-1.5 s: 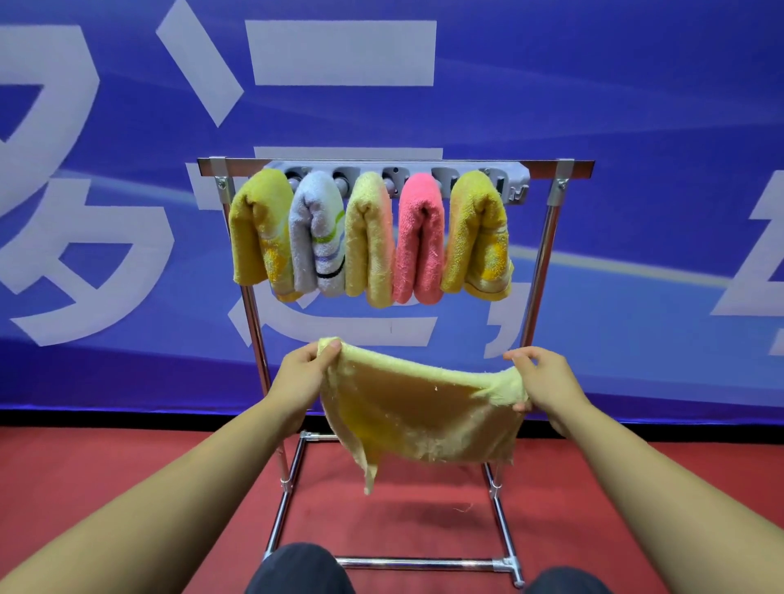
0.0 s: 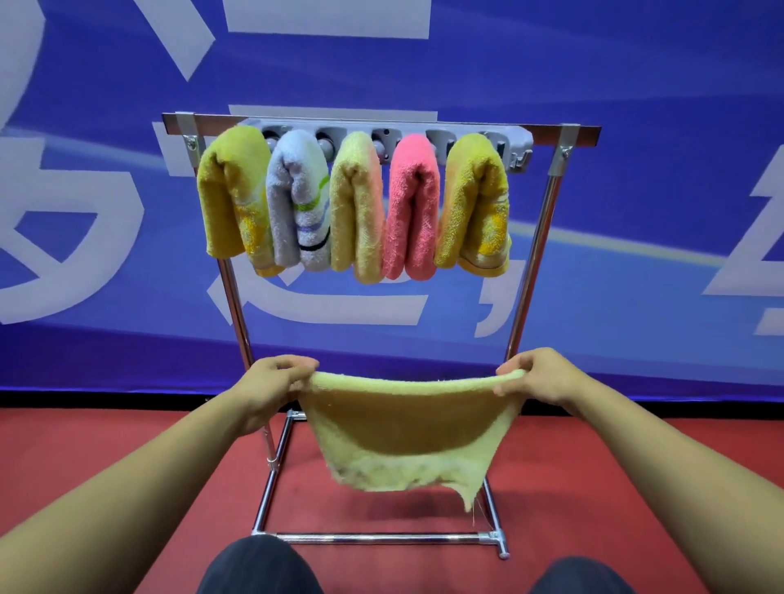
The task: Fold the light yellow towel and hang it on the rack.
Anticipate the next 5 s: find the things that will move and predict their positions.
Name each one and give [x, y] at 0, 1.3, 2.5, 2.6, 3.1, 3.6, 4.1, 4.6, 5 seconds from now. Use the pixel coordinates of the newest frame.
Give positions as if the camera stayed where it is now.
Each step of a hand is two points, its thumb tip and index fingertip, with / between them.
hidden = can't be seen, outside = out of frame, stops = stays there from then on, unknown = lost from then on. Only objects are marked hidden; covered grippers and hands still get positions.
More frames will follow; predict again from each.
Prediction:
light yellow towel: [410, 431] [400, 417] [404, 440] [407, 444] [410, 428] [412, 420] [426, 405] [428, 408] [414, 404]
left hand: [315, 369]/[320, 371] [313, 368]/[318, 375] [373, 375]/[375, 383] [387, 375]/[393, 386] [408, 373]/[413, 374] [389, 379]/[401, 369] [412, 407]/[405, 398] [401, 397]/[390, 402] [389, 372]/[377, 383]
right hand: [493, 395]/[498, 381] [511, 380]/[504, 383] [444, 377]/[445, 385] [432, 377]/[432, 384] [418, 372]/[410, 374] [430, 366]/[426, 368] [443, 354]/[437, 357] [463, 352]/[457, 354] [459, 355]/[454, 359]

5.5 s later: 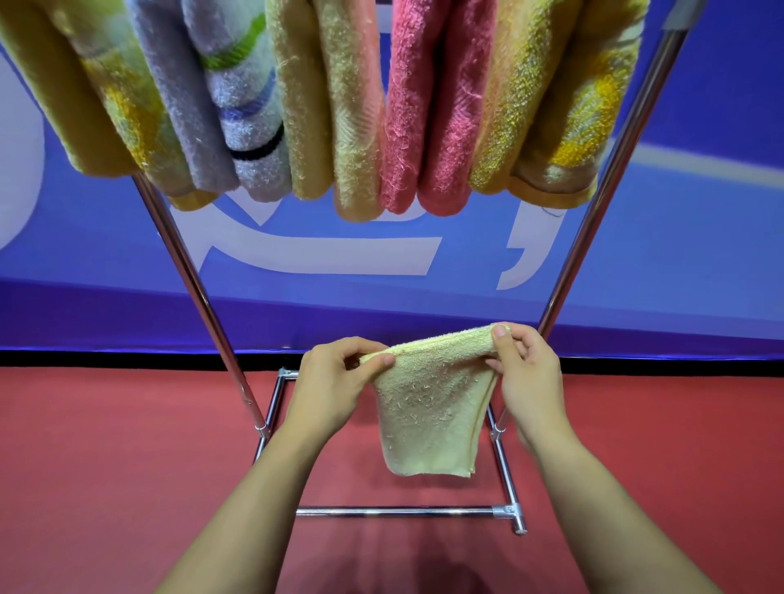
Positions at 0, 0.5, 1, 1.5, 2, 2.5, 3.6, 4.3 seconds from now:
light yellow towel: [434, 402] [459, 408] [468, 420] [424, 426] [416, 441] [416, 441] [419, 407] [411, 395]
left hand: [390, 356]/[389, 354] [418, 401]/[426, 378] [438, 437]/[462, 385] [422, 397]/[406, 355] [424, 392]/[407, 356] [395, 384]/[412, 362] [434, 346]/[441, 329] [432, 308]/[432, 300]
right hand: [499, 328]/[491, 330] [508, 329]/[499, 333] [495, 338]/[486, 342] [445, 368]/[440, 368] [425, 391]/[418, 388] [414, 395]/[419, 384] [429, 365]/[442, 311] [389, 462]/[394, 445]

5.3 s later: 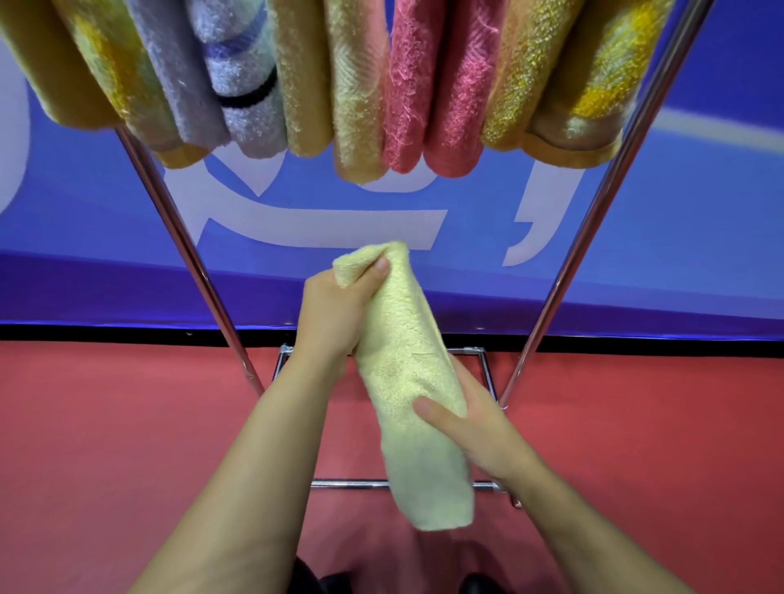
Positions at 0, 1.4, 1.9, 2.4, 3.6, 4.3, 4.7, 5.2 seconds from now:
light yellow towel: [410, 382] [452, 385] [428, 379] [460, 386] [459, 340] outside outside outside
left hand: [387, 261]/[388, 260] [472, 352]/[471, 358] [440, 348]/[441, 349] [478, 386]/[480, 348] [472, 371]/[464, 298] [783, 66]/[764, 108] outside outside
right hand: [411, 402]/[418, 353] [467, 325]/[466, 287] [475, 305]/[483, 294] [466, 314]/[455, 318] [464, 322]/[456, 352] outside outside outside

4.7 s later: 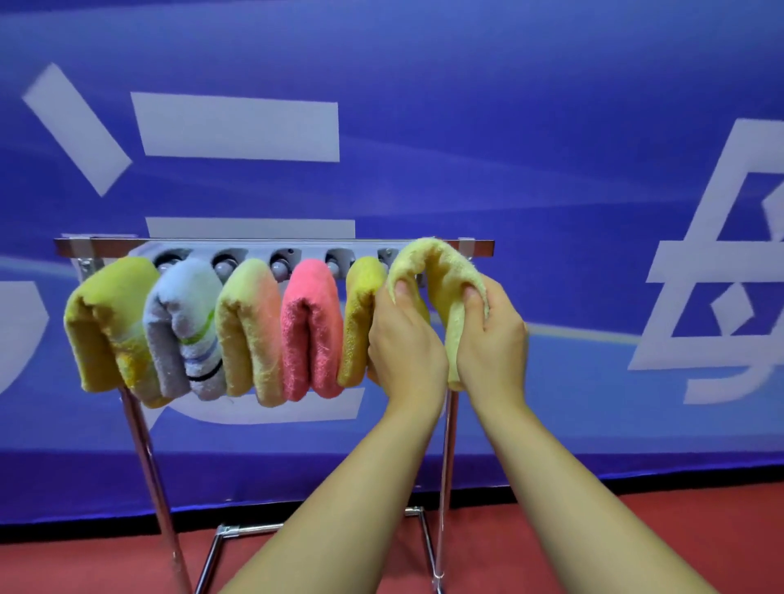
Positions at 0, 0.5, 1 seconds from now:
light yellow towel: [439, 294] [427, 303] [425, 312]
left hand: [392, 283]/[406, 290] [396, 302]/[406, 301] [423, 331]/[436, 329]
right hand: [476, 287]/[462, 279] [459, 307]/[448, 301] [430, 343]/[427, 338]

